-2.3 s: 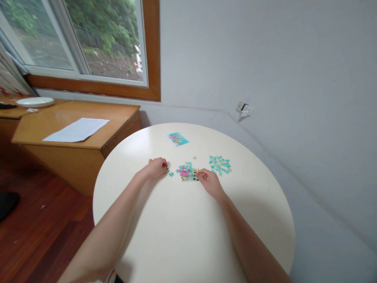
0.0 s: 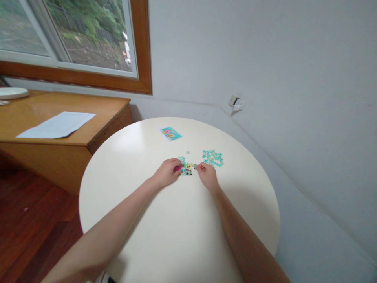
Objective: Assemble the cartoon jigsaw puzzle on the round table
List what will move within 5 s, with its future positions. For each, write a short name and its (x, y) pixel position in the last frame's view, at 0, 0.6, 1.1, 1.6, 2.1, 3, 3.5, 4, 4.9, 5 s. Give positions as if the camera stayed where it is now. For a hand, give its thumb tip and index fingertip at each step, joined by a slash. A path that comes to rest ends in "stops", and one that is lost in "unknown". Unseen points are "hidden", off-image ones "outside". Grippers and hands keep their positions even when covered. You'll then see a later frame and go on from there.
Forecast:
teal jigsaw piece: (164, 169) (164, 169) (164, 169) (164, 169) (164, 169) (164, 169) (164, 168) (165, 167) (168, 165) (170, 164)
left hand: (180, 171)/(184, 168) (181, 172)/(184, 170) (181, 172)/(184, 170) (180, 173)/(184, 169) (180, 172)/(184, 169) (164, 163)/(164, 165) (164, 171)/(166, 170) (163, 172)/(165, 170) (167, 169)/(170, 167) (170, 168)/(172, 166)

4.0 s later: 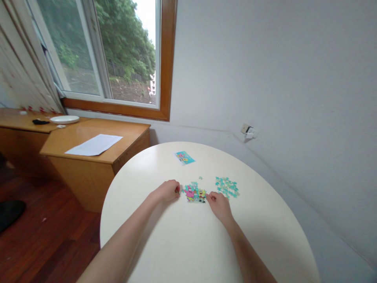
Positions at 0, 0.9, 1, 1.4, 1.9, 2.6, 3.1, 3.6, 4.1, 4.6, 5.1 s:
teal jigsaw piece: (178, 191) (181, 189) (183, 189) (197, 194) (200, 196) (208, 197) stops
left hand: (176, 196)/(178, 194) (180, 193)/(183, 191) (183, 193)/(185, 191) (191, 197)/(195, 198) (195, 197)/(199, 196) (192, 199)/(195, 191) stops
right hand: (207, 194)/(211, 204) (207, 192)/(214, 202) (207, 191)/(214, 202) (200, 193)/(201, 202) (202, 192)/(202, 200) (208, 195)/(212, 204) stops

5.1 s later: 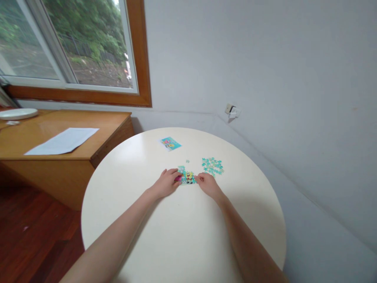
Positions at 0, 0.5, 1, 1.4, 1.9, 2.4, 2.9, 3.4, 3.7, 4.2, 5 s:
partly assembled cartoon puzzle: (185, 177) (185, 177) (185, 177) (185, 177) (185, 177) (185, 177) (184, 179) (185, 183) stops
left hand: (179, 182)/(182, 175) (179, 183)/(183, 176) (179, 183)/(183, 176) (179, 182)/(183, 176) (180, 182)/(183, 176) (172, 172)/(176, 169) (170, 171)/(175, 171) (172, 172)/(176, 173) (172, 173)/(176, 174) (173, 176)/(179, 176) (172, 173)/(175, 172)
right hand: (195, 176)/(201, 184) (197, 173)/(202, 181) (196, 173)/(199, 181) (196, 174)/(200, 182) (198, 172)/(203, 181) (199, 170)/(203, 179) (196, 173)/(193, 176) stops

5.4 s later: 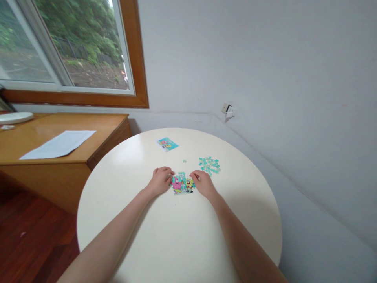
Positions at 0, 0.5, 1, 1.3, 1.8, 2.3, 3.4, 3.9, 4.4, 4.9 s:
right hand: (191, 174)/(189, 178) (191, 174)/(189, 179) (194, 172)/(191, 177) (193, 173)/(191, 178) (193, 174)/(190, 178) (193, 174)/(190, 178) (198, 174)/(194, 173) stops

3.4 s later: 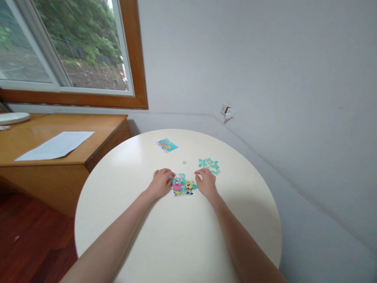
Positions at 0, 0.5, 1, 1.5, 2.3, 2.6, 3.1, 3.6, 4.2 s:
left hand: (168, 180)/(175, 177) (168, 180)/(175, 177) (168, 180)/(175, 177) (169, 180)/(175, 177) (169, 180)/(175, 177) (169, 180)/(175, 177) (171, 180)/(176, 178) (178, 186)/(184, 182) (178, 185)/(184, 182)

